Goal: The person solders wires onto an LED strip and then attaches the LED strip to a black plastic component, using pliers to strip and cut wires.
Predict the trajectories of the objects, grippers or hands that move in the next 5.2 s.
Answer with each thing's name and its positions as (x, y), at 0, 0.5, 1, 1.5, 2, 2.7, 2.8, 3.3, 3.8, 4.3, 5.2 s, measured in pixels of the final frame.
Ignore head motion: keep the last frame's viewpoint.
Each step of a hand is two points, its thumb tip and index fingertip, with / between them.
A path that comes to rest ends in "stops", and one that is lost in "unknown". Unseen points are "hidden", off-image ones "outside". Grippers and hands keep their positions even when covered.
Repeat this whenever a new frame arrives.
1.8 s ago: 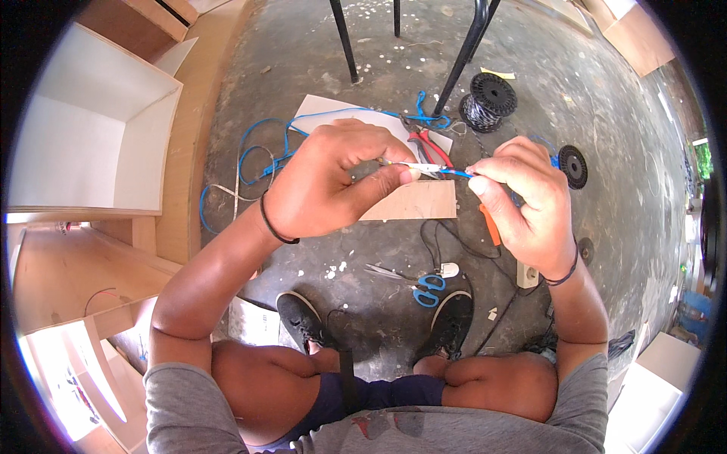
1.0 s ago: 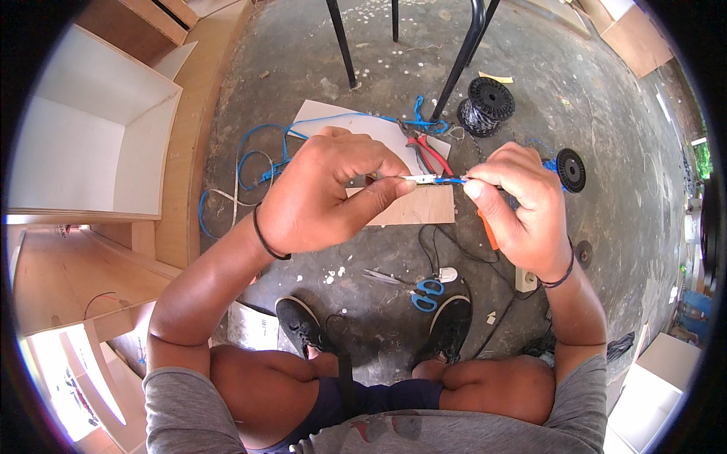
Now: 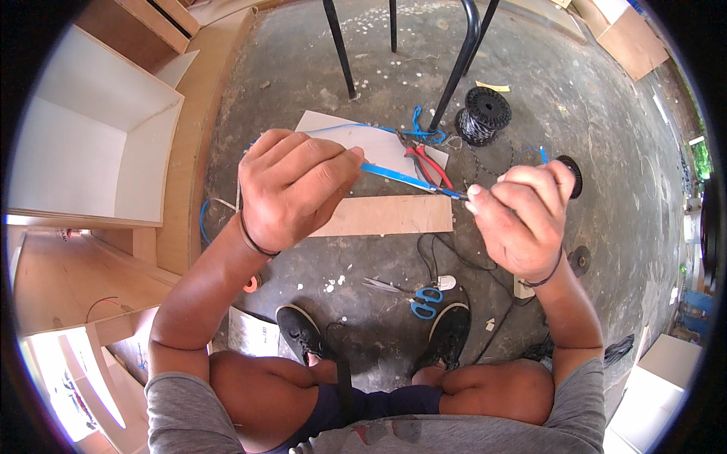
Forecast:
white LED strip with blue backing and wire leads: (393, 175) (386, 162) (378, 165) (307, 171) (304, 223) (360, 231) (360, 232) (360, 230) (372, 226) (364, 221) (350, 226)
red-handled pliers: (418, 155) (418, 155) (418, 155) (418, 155) (418, 155) (418, 155) (418, 155) (418, 155) (418, 155) (418, 155) (446, 175)
orange-handled soldering iron: (477, 227) (477, 227) (477, 227) (477, 227) (477, 227) (477, 227) (477, 227) (477, 227) (485, 222) (501, 188) (513, 214)
left hand: (348, 168)/(357, 157) (321, 161)/(317, 165) (310, 164)/(306, 168) (257, 177)/(253, 174) (309, 178)/(309, 167) (404, 189)/(400, 187) (404, 184)/(400, 183) (387, 169)/(387, 171) (364, 155)/(365, 161) (333, 153)/(334, 158) (373, 158)/(374, 170)
right hand: (479, 201)/(481, 196) (489, 179)/(492, 177) (481, 181)/(484, 178) (439, 181)/(440, 178) (399, 198)/(403, 196) (420, 170)/(414, 166) (429, 166)/(420, 160) (462, 173)/(456, 168) (481, 236)/(488, 229) (479, 199)/(487, 191) (453, 213)/(433, 190)

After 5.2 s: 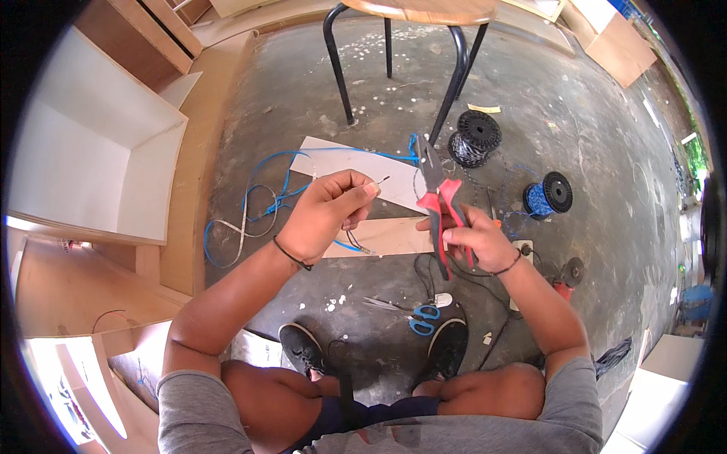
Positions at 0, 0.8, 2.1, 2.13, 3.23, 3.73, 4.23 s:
white LED strip with blue backing and wire leads: (352, 247) (362, 255) (311, 193) stops
red-handled pliers: (440, 199) (421, 211) (421, 212) (421, 212) (422, 210) (424, 211) (429, 224)
left hand: (373, 186)/(373, 197) (394, 194)/(391, 202) (406, 209)/(391, 214) (406, 208)/(390, 214) (397, 204)/(395, 209) (398, 205)/(392, 219) (419, 231)/(402, 221)
right hand: (446, 234)/(428, 213) (429, 255)/(419, 211) (429, 245)/(420, 217) (430, 244)/(421, 217) (426, 238)/(427, 198) (430, 232)/(435, 197) (428, 248)/(427, 217)

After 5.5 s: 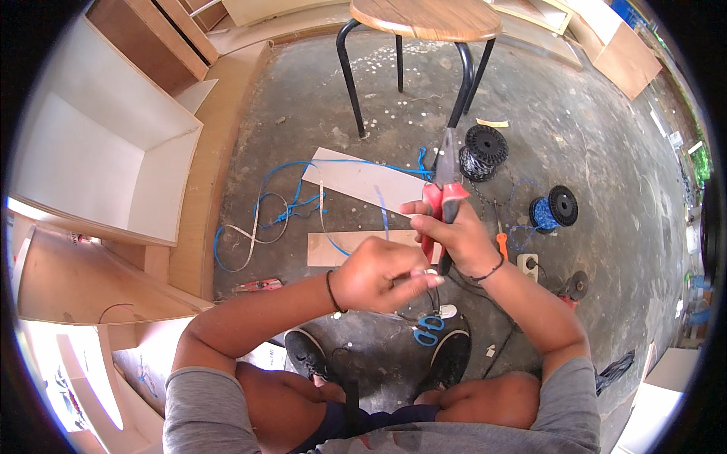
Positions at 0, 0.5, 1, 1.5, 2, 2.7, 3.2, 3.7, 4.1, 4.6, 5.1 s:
white LED strip with blue backing and wire leads: (338, 246) (380, 264) (374, 265) (371, 260) (372, 263) (396, 251) (400, 247) (394, 244) (389, 248) (391, 244) (382, 247)
red-handled pliers: (444, 195) (440, 210) (436, 217) (430, 225) (427, 221) (424, 227) (424, 220) (421, 214) (420, 216) (425, 208) (449, 207)
left hand: (429, 276)/(411, 275) (394, 196)/(396, 204) (397, 201)/(399, 200) (397, 202)/(401, 199) (404, 208)/(403, 209) (413, 218)/(399, 226) (411, 213)/(395, 224) (408, 206)/(389, 219) (410, 207)/(383, 219) (403, 203)/(375, 220) (386, 200)/(383, 213)
right hand: (415, 220)/(415, 210) (408, 238)/(410, 216) (416, 248)/(413, 222) (430, 255)/(419, 230) (426, 246)/(429, 213) (422, 245)/(427, 212) (422, 238)/(428, 208) (420, 232)/(426, 203) (412, 239)/(418, 213) (419, 229)/(426, 201) (435, 227)/(439, 208)

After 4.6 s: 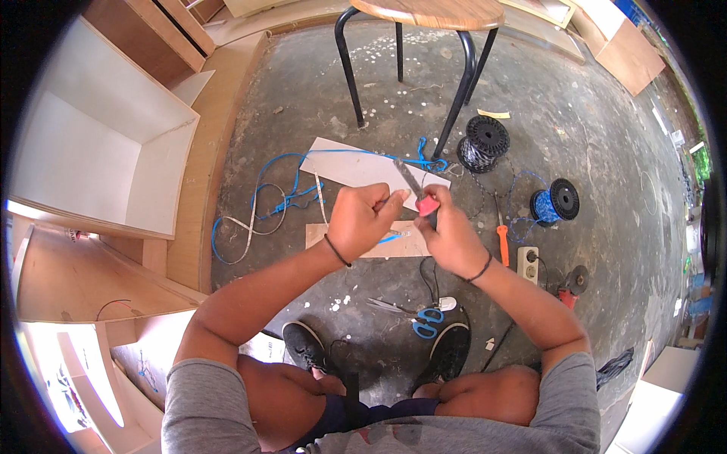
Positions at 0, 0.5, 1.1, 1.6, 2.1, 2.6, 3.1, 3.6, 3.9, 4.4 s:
white LED strip with blue backing and wire leads: (390, 237) (380, 240) (367, 240) (386, 247) (389, 249) (386, 245) (387, 244) (389, 249) (381, 256) (353, 260)
red-handled pliers: (424, 201) (448, 201) (429, 289) (436, 279) stops
left hand: (401, 196)/(374, 213) (385, 193)/(382, 206) (375, 186)/(384, 196) (402, 220)/(406, 221) (404, 220)/(404, 224) (402, 215)/(401, 216) (401, 212)/(399, 208) (399, 218)/(396, 207) (402, 213)/(395, 214) (403, 205)/(400, 200)
right hand: (417, 222)/(425, 194) (434, 221)/(437, 202) (438, 283)/(434, 268) (417, 217)/(416, 207) (425, 213)/(424, 206) (422, 212)/(424, 211) (419, 211)/(418, 194) (413, 207)/(416, 205) (414, 205)/(418, 206) (418, 187)/(424, 192)

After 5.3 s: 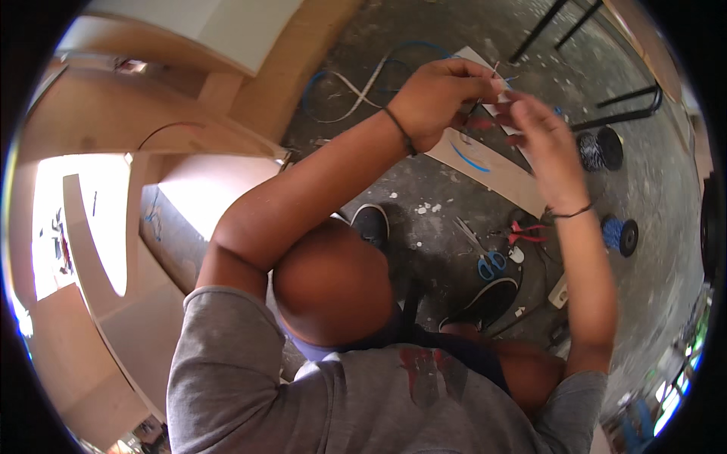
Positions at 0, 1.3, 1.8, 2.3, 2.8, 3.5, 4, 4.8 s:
white LED strip with blue backing and wire leads: (468, 160) (414, 151) (437, 114) (464, 131) (449, 152) (445, 139) (435, 138) (435, 138)
black and green battery pack: hidden (301, 303) (313, 271) (353, 217) (409, 198) (397, 162) (387, 162) (394, 167)
left hand: (498, 88)/(498, 88) (389, 137)/(387, 136) (331, 277)/(302, 268) (351, 242)/(338, 206) (400, 225)/(408, 184) (385, 163)/(404, 162) (380, 158)/(395, 156) (383, 161)/(398, 158)
right hand: (522, 103)/(505, 96) (427, 153)/(420, 157) (409, 168)/(402, 173) (451, 166)/(446, 171) (441, 197)/(438, 198) (426, 185)/(426, 185) (428, 185)/(429, 180) (432, 180)/(432, 176)

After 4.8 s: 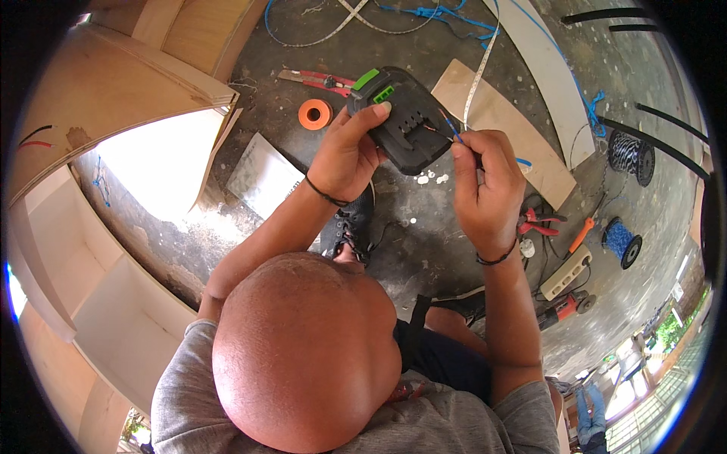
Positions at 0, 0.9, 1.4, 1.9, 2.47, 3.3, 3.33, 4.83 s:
white LED strip with blue backing and wire leads: (476, 82) (475, 80) (483, 83) (447, 86) stops
black and green battery pack: (401, 119) (370, 114) stops
left hand: (377, 103)/(399, 98) (417, 141)/(418, 128) (421, 146)/(417, 141) (413, 140)/(407, 144) (420, 143)/(418, 143) (420, 143)/(420, 141) (420, 144)/(419, 140) (422, 148)/(420, 159)
right hand: (459, 149)/(461, 142) (460, 144)/(460, 141) (438, 151)/(438, 156) (428, 157)/(430, 163) (435, 156)/(437, 158) (439, 154)/(442, 157) (440, 155)/(442, 158) (443, 165)/(444, 161)

